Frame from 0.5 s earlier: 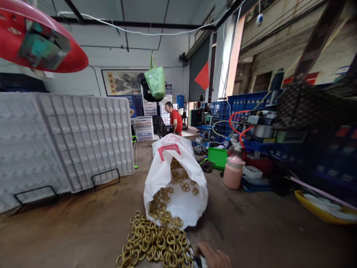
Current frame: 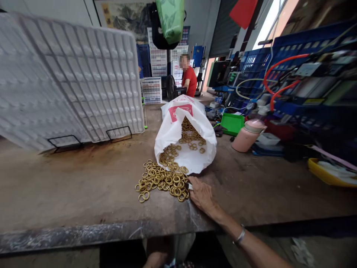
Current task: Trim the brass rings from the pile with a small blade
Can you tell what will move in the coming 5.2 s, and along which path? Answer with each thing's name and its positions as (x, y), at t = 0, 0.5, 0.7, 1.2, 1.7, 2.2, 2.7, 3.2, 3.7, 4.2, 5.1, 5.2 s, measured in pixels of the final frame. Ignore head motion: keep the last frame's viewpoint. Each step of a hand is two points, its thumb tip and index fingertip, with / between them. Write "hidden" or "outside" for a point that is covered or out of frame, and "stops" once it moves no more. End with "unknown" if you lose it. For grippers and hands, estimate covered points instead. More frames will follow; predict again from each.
small metal snipping blade: (190, 186) (187, 175) (183, 169) (186, 172) (176, 186) (169, 189) (169, 191) (168, 187) (165, 190) (164, 189) (158, 198) (158, 198)
brass ring: (142, 198) (142, 198) (142, 198) (142, 197) (159, 191) (159, 189) (159, 189) (159, 189) (158, 191) (157, 193) (154, 197) (154, 197)
right hand: (194, 188)/(187, 180) (188, 177)/(182, 169) (184, 171)/(183, 166) (186, 175)/(180, 168) (168, 185)/(164, 182) (164, 188)/(160, 183) (162, 189)/(160, 191) (161, 186)/(162, 192) (158, 189)/(158, 193) (158, 189)/(157, 194) (159, 201)/(157, 201) (158, 201)/(156, 200)

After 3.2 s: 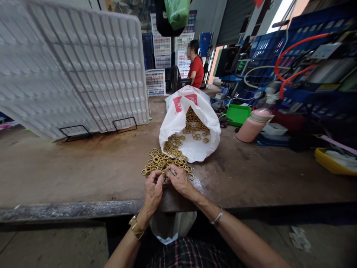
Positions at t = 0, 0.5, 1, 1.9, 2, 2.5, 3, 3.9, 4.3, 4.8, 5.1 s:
small metal snipping blade: (172, 171) (170, 174) (169, 172) (163, 182) (164, 182) (161, 175) (161, 176) (161, 180) (162, 179) (164, 179) (158, 190)
brass ring: (165, 173) (163, 175) (162, 176) (160, 179) (160, 179) (155, 181) (152, 185) (151, 189) (153, 189) (153, 191) (150, 193)
left hand: (163, 174)/(165, 175) (163, 177)/(164, 180) (162, 179)/(162, 183) (161, 180)/(160, 185) (160, 180)/(160, 185) (153, 183)/(154, 187) (149, 182)/(151, 186) (152, 184)/(152, 185) (155, 187)/(154, 186) (155, 187)/(154, 186) (152, 186)/(151, 186)
right hand: (166, 170)/(167, 176) (163, 173)/(163, 177) (163, 173)/(163, 177) (164, 184)/(162, 184) (163, 184)/(161, 183) (160, 175)/(158, 179) unknown

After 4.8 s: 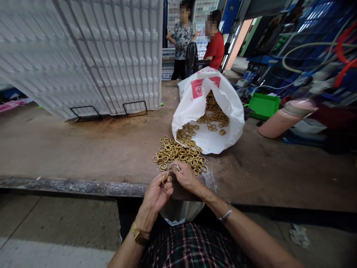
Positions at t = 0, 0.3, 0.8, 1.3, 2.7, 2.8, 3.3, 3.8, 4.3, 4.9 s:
small metal snipping blade: (177, 167) (170, 177) (162, 179) (166, 165) (175, 169) (174, 168) (173, 169) (171, 176) (171, 174) (210, 166)
brass ring: (165, 179) (162, 180) (153, 188) (153, 193) hidden hidden hidden hidden hidden (166, 193)
brass ring: hidden hidden hidden (165, 160) (166, 175) (165, 174) (164, 175) (164, 177) (165, 179) (170, 185)
left hand: (168, 175)/(167, 174) (165, 173)/(164, 174) (157, 182)/(156, 186) (153, 182)/(157, 186) (166, 175)/(166, 176) (166, 175)/(166, 177) (165, 176)/(165, 180) (163, 176)/(162, 179) (166, 181)/(164, 187) (172, 180)/(172, 176)
right hand: (172, 167)/(172, 173) (173, 177)/(169, 177) (170, 177)/(166, 175) (166, 167)/(166, 163) (166, 170)/(168, 177) (166, 170)/(167, 174) (166, 169)/(165, 175) (169, 176)/(167, 178) (173, 178)/(167, 175) (210, 167)/(210, 167)

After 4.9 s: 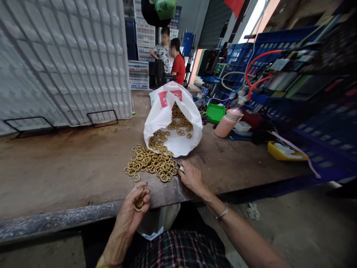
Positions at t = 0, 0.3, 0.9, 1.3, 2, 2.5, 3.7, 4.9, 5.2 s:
small metal snipping blade: (181, 168) (180, 166) (161, 185) (157, 181) (155, 181) (150, 190) (144, 185) (145, 186) (146, 181)
brass ring: hidden hidden (155, 186) (148, 188) (145, 189) (144, 188) (137, 197) hidden hidden
brass ring: (137, 177) (137, 177) (137, 177) (137, 177) (137, 177) (137, 177) (137, 177) (137, 188) (138, 189)
left hand: (144, 189)/(144, 185) (149, 188)/(147, 190) (152, 184)/(153, 187) (148, 188)/(151, 191) (145, 189)/(147, 193) (142, 188)/(143, 192) (134, 197)/(134, 208) (133, 187)/(135, 193) (136, 188)/(137, 197)
right hand: (180, 169)/(181, 169) (182, 169)/(181, 167) (160, 185)/(156, 183) (149, 181)/(152, 188) (148, 181)/(147, 186) (152, 191)/(147, 193) (148, 188)/(144, 185) (141, 187)/(139, 187) (139, 183)/(142, 191)

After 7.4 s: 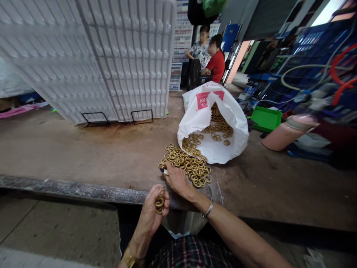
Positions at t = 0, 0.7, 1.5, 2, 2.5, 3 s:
small metal snipping blade: (165, 172) (178, 176) (181, 181) (180, 183) (174, 188) (167, 166)
brass ring: hidden (172, 180) (173, 185) (173, 186) (171, 186) (168, 195)
left hand: (162, 187)/(162, 189) (168, 184)/(167, 177) (173, 186)/(174, 193) (173, 186)/(173, 192) (172, 186)/(171, 193) (168, 190)/(169, 198)
right hand: (167, 175)/(166, 167) (174, 179)/(175, 181) (175, 183)/(177, 188) (177, 183)/(174, 188) (176, 190)/(172, 190) (173, 169)/(168, 164)

